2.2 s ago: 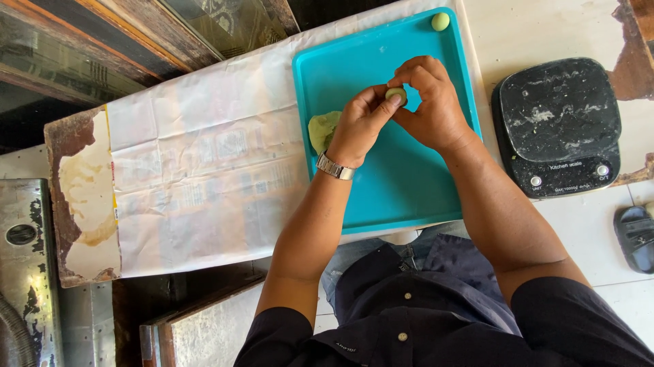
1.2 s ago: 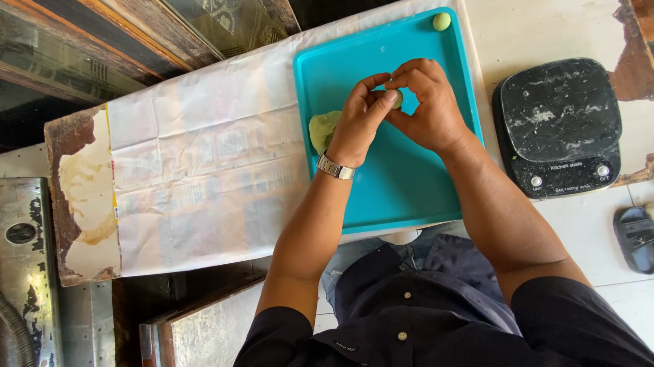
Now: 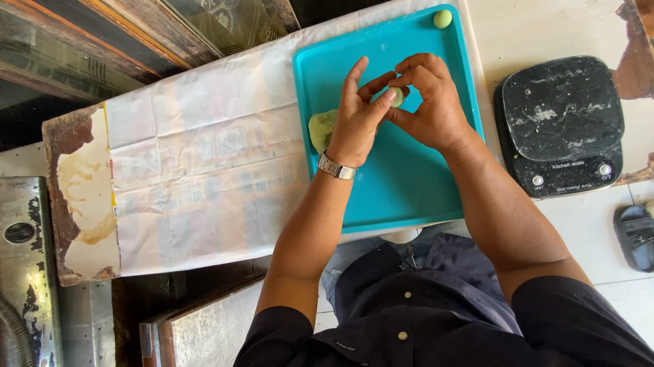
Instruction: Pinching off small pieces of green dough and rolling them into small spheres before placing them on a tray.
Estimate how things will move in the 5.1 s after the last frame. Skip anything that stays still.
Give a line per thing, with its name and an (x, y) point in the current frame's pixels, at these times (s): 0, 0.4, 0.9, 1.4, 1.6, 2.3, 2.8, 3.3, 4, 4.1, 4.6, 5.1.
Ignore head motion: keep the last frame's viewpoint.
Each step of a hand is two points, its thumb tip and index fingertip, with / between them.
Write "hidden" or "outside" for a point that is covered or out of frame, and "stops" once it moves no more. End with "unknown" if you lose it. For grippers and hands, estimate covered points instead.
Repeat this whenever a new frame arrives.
left hand: (389, 92)/(367, 59) (386, 90)/(364, 58) (381, 87)/(361, 58) (392, 93)/(378, 64) (394, 95)/(378, 63) (391, 92)/(382, 65) stops
right hand: (378, 109)/(386, 82) (377, 106)/(384, 73) (377, 113)/(388, 69) (383, 104)/(393, 78) (382, 103)/(390, 83) (380, 108)/(390, 84) (380, 108)/(388, 79) (378, 111)/(386, 82) (383, 107)/(388, 82) (383, 106)/(391, 80) (382, 105)/(387, 72) (385, 101)/(392, 81)

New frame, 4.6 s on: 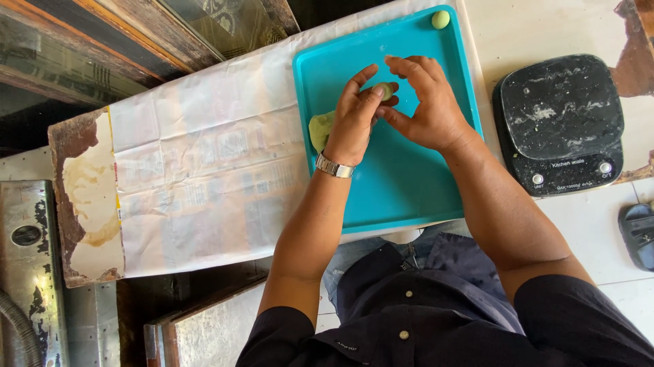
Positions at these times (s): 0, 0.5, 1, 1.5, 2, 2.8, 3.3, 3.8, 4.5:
small green dough ball: (384, 91) (391, 97) (396, 99) (393, 98) (391, 95) (390, 93) (391, 96) stops
left hand: (380, 88)/(377, 67) (395, 97)/(382, 66) (388, 92)/(382, 67) (397, 98)/(387, 68) (386, 90)/(379, 64) (392, 96)/(379, 65) (390, 93)/(380, 67) stops
right hand: (380, 105)/(385, 72) (383, 101)/(389, 81) (378, 106)/(392, 82) (385, 101)/(389, 86) (380, 104)/(388, 79) (383, 102)/(387, 77) (381, 108)/(386, 79) stops

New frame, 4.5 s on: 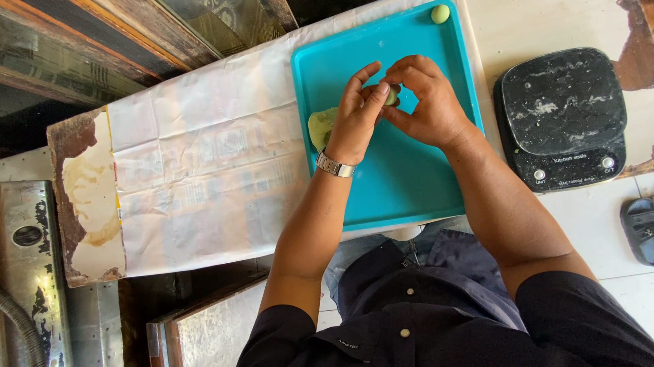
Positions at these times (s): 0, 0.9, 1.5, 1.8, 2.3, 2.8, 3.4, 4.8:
small green dough ball: (390, 96) (398, 78) (390, 95) (390, 95) (392, 96) (392, 96) (389, 102) hidden
left hand: (385, 87)/(380, 66) (356, 78)/(362, 59) (373, 80)/(371, 80) (377, 85)/(372, 69) (384, 87)/(381, 70) (386, 86)/(383, 69) (378, 84)/(375, 68) (362, 146)/(393, 82)
right hand: (377, 109)/(386, 79) (393, 89)/(400, 70) (411, 73)/(416, 64) (406, 84)/(399, 74) (411, 93)/(396, 83) (407, 98)/(396, 80) (390, 113)/(393, 84) (350, 199)/(324, 119)

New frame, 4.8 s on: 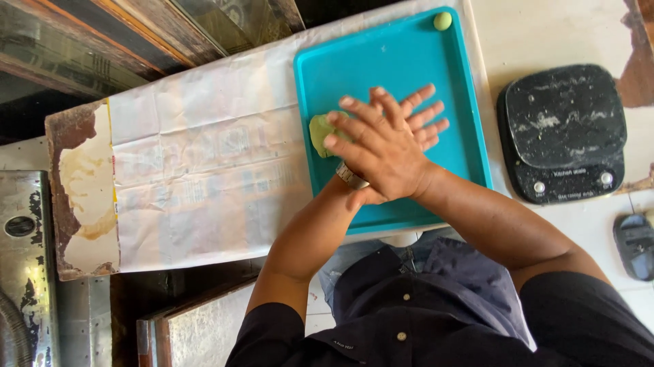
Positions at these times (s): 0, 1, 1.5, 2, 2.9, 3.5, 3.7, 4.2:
left hand: (366, 150)/(400, 88) (352, 105)/(383, 62) (359, 82)/(415, 76) (360, 88)/(409, 74) (334, 117)/(369, 50) (339, 82)/(397, 64) (331, 79)/(394, 58) (329, 108)/(369, 52)
right hand: (354, 202)/(332, 122) (354, 142)/(367, 63) (411, 122)/(398, 51) (363, 148)/(375, 60) (353, 153)/(367, 65) (344, 163)/(352, 78) (347, 154)/(359, 67) (347, 150)/(363, 62)

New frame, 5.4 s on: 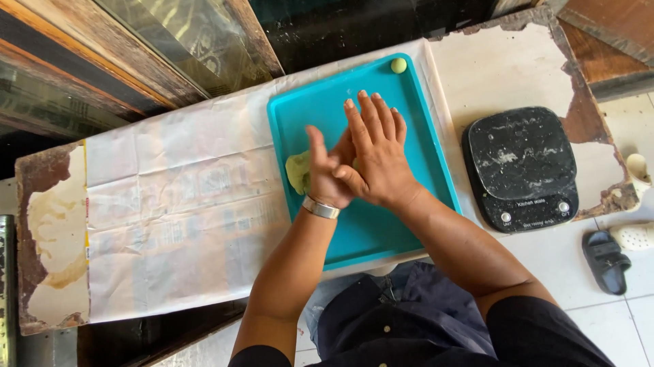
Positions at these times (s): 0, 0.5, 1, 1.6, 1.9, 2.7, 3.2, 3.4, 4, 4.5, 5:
small green dough ball: hidden hidden hidden hidden hidden hidden (369, 145) (360, 139) (355, 142) (359, 138) (405, 79)
left hand: (310, 123)/(369, 105) (314, 126)/(364, 108) (320, 123)/(373, 106) (320, 124)/(371, 113) (318, 129)/(371, 115) (313, 124)/(369, 104) (327, 122)/(374, 125) (325, 122)/(368, 118) (327, 121)/(355, 113) (327, 117)/(354, 113) (341, 120)/(357, 120)
right hand: (328, 189)/(340, 111) (319, 202)/(324, 122) (334, 178)/(346, 104) (319, 192)/(325, 117) (320, 196)/(325, 119) (326, 187)/(336, 108) (395, 125)/(393, 81) (415, 95)/(416, 84) (350, 154)/(354, 129) (359, 149)/(360, 129) (404, 85)/(409, 67)

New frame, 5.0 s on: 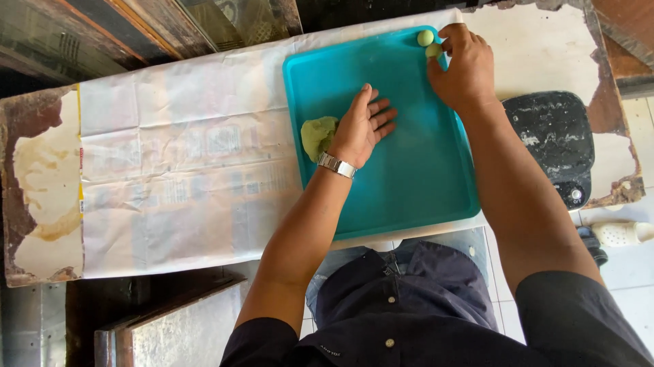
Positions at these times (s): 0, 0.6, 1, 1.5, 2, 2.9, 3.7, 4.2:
ragged piece of green dough: hidden hidden hidden hidden hidden hidden (325, 123) (358, 70)
left hand: (366, 88)/(378, 91) (367, 90)/(380, 90) (370, 89)/(382, 89) (380, 92)/(390, 90) (428, 133)/(422, 118) (429, 153)/(423, 137) (422, 141)/(412, 135) (407, 111)/(398, 117)
right hand: (431, 57)/(440, 37) (429, 56)/(437, 42) (426, 55)/(435, 43) (424, 56)/(437, 39) (428, 54)/(434, 38) (328, 137)/(321, 123) (343, 130)/(321, 121) (363, 79)/(363, 65)

